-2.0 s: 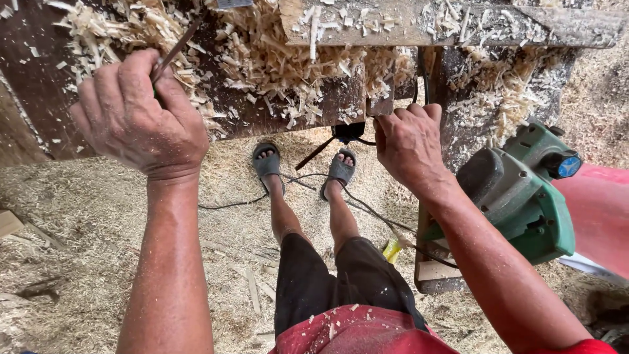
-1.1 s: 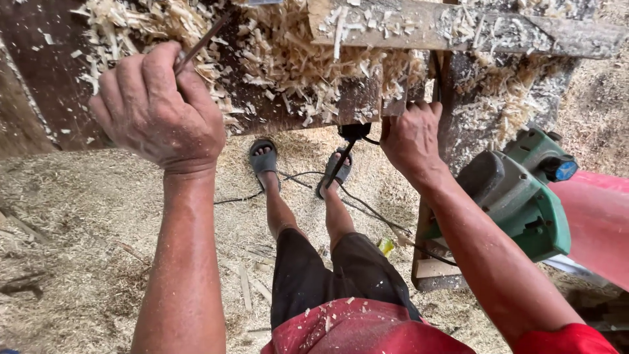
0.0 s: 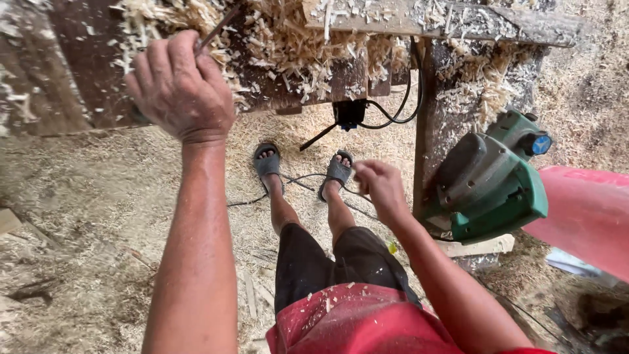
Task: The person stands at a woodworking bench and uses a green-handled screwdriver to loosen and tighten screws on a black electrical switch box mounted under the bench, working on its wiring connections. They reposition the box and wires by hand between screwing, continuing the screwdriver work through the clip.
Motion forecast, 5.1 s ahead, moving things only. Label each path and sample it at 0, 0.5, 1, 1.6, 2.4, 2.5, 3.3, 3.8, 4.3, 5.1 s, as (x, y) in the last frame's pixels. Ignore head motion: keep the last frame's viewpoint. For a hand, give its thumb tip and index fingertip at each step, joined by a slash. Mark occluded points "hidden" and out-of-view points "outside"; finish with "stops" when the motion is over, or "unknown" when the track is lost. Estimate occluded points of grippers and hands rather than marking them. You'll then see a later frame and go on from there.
green-handled screwdriver: (197, 52) (195, 56) (197, 51) (197, 50) (200, 50) (201, 47) (190, 48) (209, 50) (210, 48) (211, 55)
left hand: (187, 50)/(192, 39) (191, 47)/(189, 40) (191, 43)/(190, 36) (192, 43)/(190, 36) (196, 39)/(193, 33) (196, 39)/(194, 32) (173, 50)/(189, 46) (197, 47)/(201, 34) (201, 44)/(201, 32) (207, 49)/(200, 36)
right hand: (363, 163)/(357, 166) (354, 125)/(346, 128) (353, 122)/(348, 126) (360, 130)/(349, 129) (365, 123)/(342, 118) (364, 124)/(346, 117) (350, 132)/(338, 134) (361, 120)/(350, 130) (362, 118)/(349, 129) (362, 129)/(352, 129)

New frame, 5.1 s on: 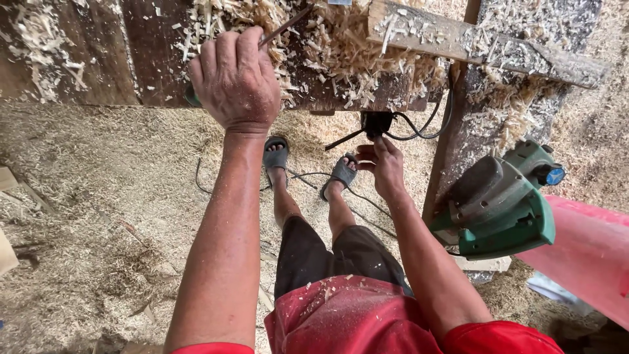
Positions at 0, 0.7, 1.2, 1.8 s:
green-handled screwdriver: (259, 45) (257, 45) (258, 43) (249, 26)
left hand: (257, 39)/(253, 26) (253, 40)/(251, 27) (251, 39)/(253, 26) (246, 22)/(246, 9)
right hand: (381, 137)/(369, 135) (379, 133)/(377, 121) (363, 173)/(359, 170) (347, 202)/(342, 199)

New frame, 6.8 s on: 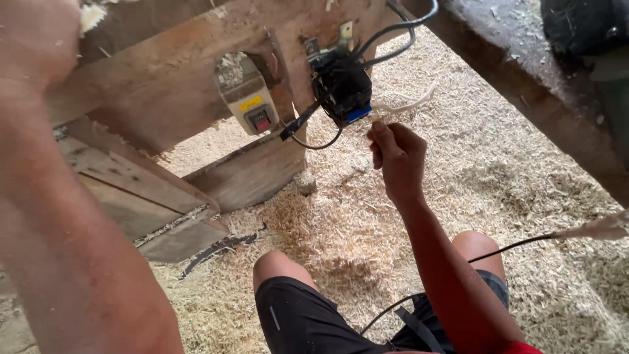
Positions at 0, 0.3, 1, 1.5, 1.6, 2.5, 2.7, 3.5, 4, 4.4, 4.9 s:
right hand: (379, 123)/(370, 138) (398, 111)/(393, 115) (451, 103)/(442, 108) unknown

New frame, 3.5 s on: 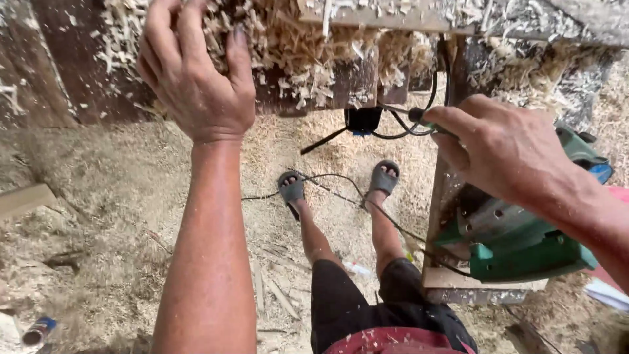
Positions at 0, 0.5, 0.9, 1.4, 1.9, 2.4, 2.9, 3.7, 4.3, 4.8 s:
green-handled screwdriver: (425, 118) (441, 134) (438, 131) (436, 136) (429, 135) (428, 134) (429, 130) (559, 185) (549, 186) (450, 136)
black switch box cable: (408, 131) (408, 131) (408, 131) (408, 131) (408, 131) (408, 131) (408, 131) (424, 133) (413, 146) (417, 146)
left hand: (237, 39)/(202, 2) (242, 42)/(211, 10) (239, 47)/(201, 12) (239, 45)/(181, 7) (235, 50)/(183, 9) (237, 46)/(199, 13) (241, 45)/(204, 12) (421, 134)/(431, 135) (406, 135)/(419, 139) (412, 136)/(426, 138)
right hand: (439, 141)/(428, 119) (455, 156)/(449, 136) (452, 150)/(447, 132) (447, 157)/(446, 138) (439, 153)/(437, 133) (441, 144)/(435, 127) (448, 139)/(439, 126) (587, 216)/(588, 196) (570, 210)/(570, 191) (460, 160)/(457, 136)

